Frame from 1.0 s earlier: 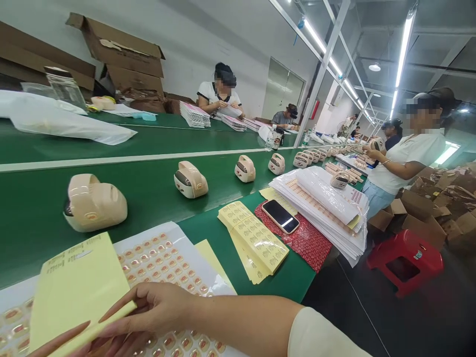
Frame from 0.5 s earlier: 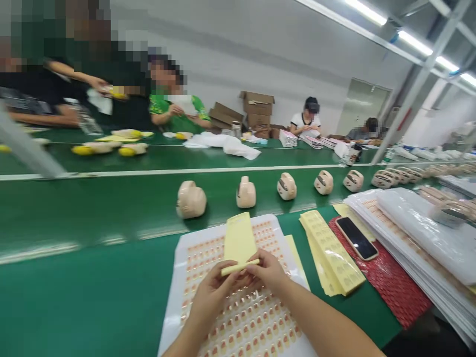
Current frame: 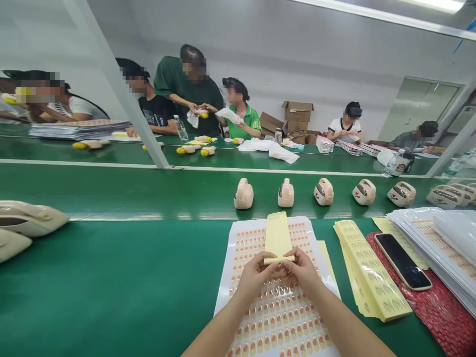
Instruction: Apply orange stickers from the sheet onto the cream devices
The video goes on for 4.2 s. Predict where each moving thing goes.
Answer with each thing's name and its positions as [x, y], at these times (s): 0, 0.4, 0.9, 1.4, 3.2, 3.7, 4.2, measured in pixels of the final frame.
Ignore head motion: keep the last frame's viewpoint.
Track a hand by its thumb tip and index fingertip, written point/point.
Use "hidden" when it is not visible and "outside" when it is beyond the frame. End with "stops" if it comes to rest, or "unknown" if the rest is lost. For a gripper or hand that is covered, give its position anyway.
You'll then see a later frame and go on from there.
yellow sticker backing strip: [278, 238] [279, 238] [282, 241] [280, 228] hidden [284, 249] [276, 255]
cream device with handle: hidden hidden hidden hidden outside outside [37, 238]
left hand: [280, 263]/[276, 261] [278, 262]/[275, 263] [279, 267]/[281, 268] [275, 260]/[273, 245] outside unknown

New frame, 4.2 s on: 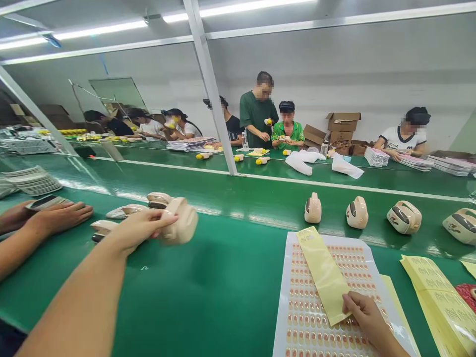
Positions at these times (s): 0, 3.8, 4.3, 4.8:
yellow sticker backing strip: [324, 275] [333, 243] stops
cream device with handle: [176, 222] [288, 204] stops

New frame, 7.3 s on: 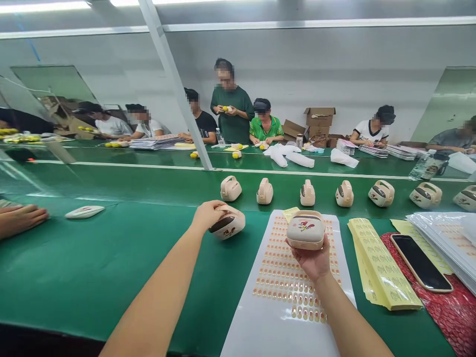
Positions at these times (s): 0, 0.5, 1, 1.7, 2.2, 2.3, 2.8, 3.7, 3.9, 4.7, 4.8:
yellow sticker backing strip: [290, 214] [290, 214] [290, 214] [290, 214] [290, 214] [290, 214] [290, 214] [290, 214] [290, 214] [291, 232] [275, 249]
cream device with handle: [306, 230] [303, 232] [285, 239] [274, 234] [277, 238] [279, 238] [286, 240] [283, 243] [283, 244] [263, 229] [265, 230]
cream device with handle: [227, 222] [220, 228] stops
left hand: [223, 212]/[227, 209] [239, 222]/[235, 218] [276, 234]/[284, 233] [270, 233]/[272, 226] [267, 229]/[270, 229] [266, 229]/[267, 230] [284, 243]/[273, 231] [278, 240]/[274, 230] [280, 241]/[273, 232] [256, 224]/[255, 225] [259, 225]/[257, 225]
right hand: [323, 233]/[300, 228] [327, 234]/[298, 231] [303, 234]/[290, 239] [288, 244]/[293, 234] [291, 240]/[293, 232] [287, 245]/[293, 233] [296, 242]/[297, 236] [291, 245]/[294, 236] [290, 246]/[295, 238] [293, 253]/[291, 248] [293, 260]/[291, 264]

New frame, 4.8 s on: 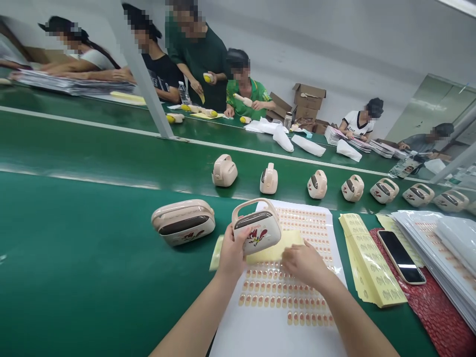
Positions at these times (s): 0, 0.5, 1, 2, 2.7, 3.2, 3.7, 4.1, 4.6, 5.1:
yellow sticker backing strip: [268, 251] [261, 295] stops
cream device with handle: [256, 228] [278, 243] [279, 246] stops
left hand: [251, 224]/[244, 220] [273, 237]/[264, 227] [274, 240]/[266, 227] [281, 251]/[267, 229] [280, 248]/[265, 230] [272, 237]/[265, 229] [281, 246]/[264, 228] [281, 247]/[265, 228] [282, 246]/[264, 227] [278, 241]/[269, 227]
right hand: [285, 260]/[282, 263] [289, 243]/[289, 228] [292, 246]/[291, 232] [291, 249]/[291, 234] [288, 255]/[292, 233] [287, 255]/[291, 233] [286, 255]/[290, 234] [285, 257]/[290, 233] [286, 258]/[290, 232] [292, 249]/[293, 231]

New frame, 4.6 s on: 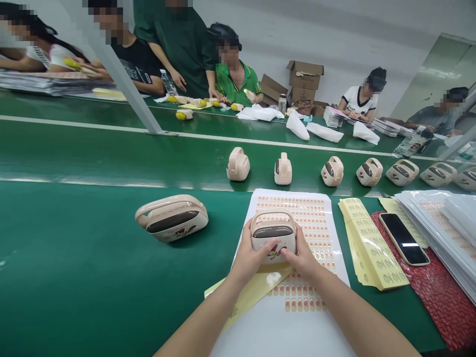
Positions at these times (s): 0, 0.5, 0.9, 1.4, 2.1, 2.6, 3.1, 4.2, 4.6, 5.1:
cream device with handle: [273, 238] [275, 239] [279, 234] [282, 233] [275, 237] [274, 237] [275, 237] [278, 235] stops
left hand: [275, 236]/[258, 218] [270, 232]/[263, 217] [281, 250]/[262, 215] [283, 255]/[259, 212] [263, 234]/[260, 220] [273, 235]/[259, 219] [280, 249]/[262, 219] [280, 259]/[255, 212] [281, 256]/[256, 211] [270, 246]/[257, 213]
right hand: [280, 249]/[285, 222] [287, 239]/[289, 220] [296, 229]/[291, 220] [303, 223]/[293, 213] [298, 244]/[287, 217] [290, 246]/[285, 220] [291, 243]/[286, 219] [287, 249]/[301, 211] [286, 249]/[301, 211] [293, 240]/[300, 211]

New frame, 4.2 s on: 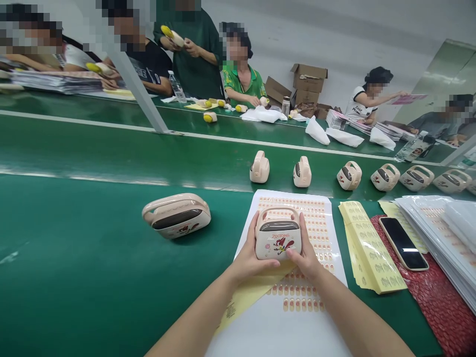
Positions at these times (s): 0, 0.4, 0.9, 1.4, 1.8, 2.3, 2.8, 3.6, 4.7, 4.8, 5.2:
left hand: [280, 259]/[256, 212] [280, 256]/[257, 212] [271, 246]/[258, 214] [267, 241]/[261, 214] [267, 241]/[260, 217] [267, 244]/[261, 216] [266, 244]/[262, 216] [268, 243]/[262, 215] [275, 256]/[265, 215] stops
right hand: [287, 249]/[301, 213] [286, 249]/[301, 213] [293, 241]/[301, 213] [293, 240]/[300, 214] [292, 241]/[300, 214] [292, 240]/[300, 214] [291, 244]/[299, 214] [290, 244]/[298, 213] [295, 233]/[302, 214] stops

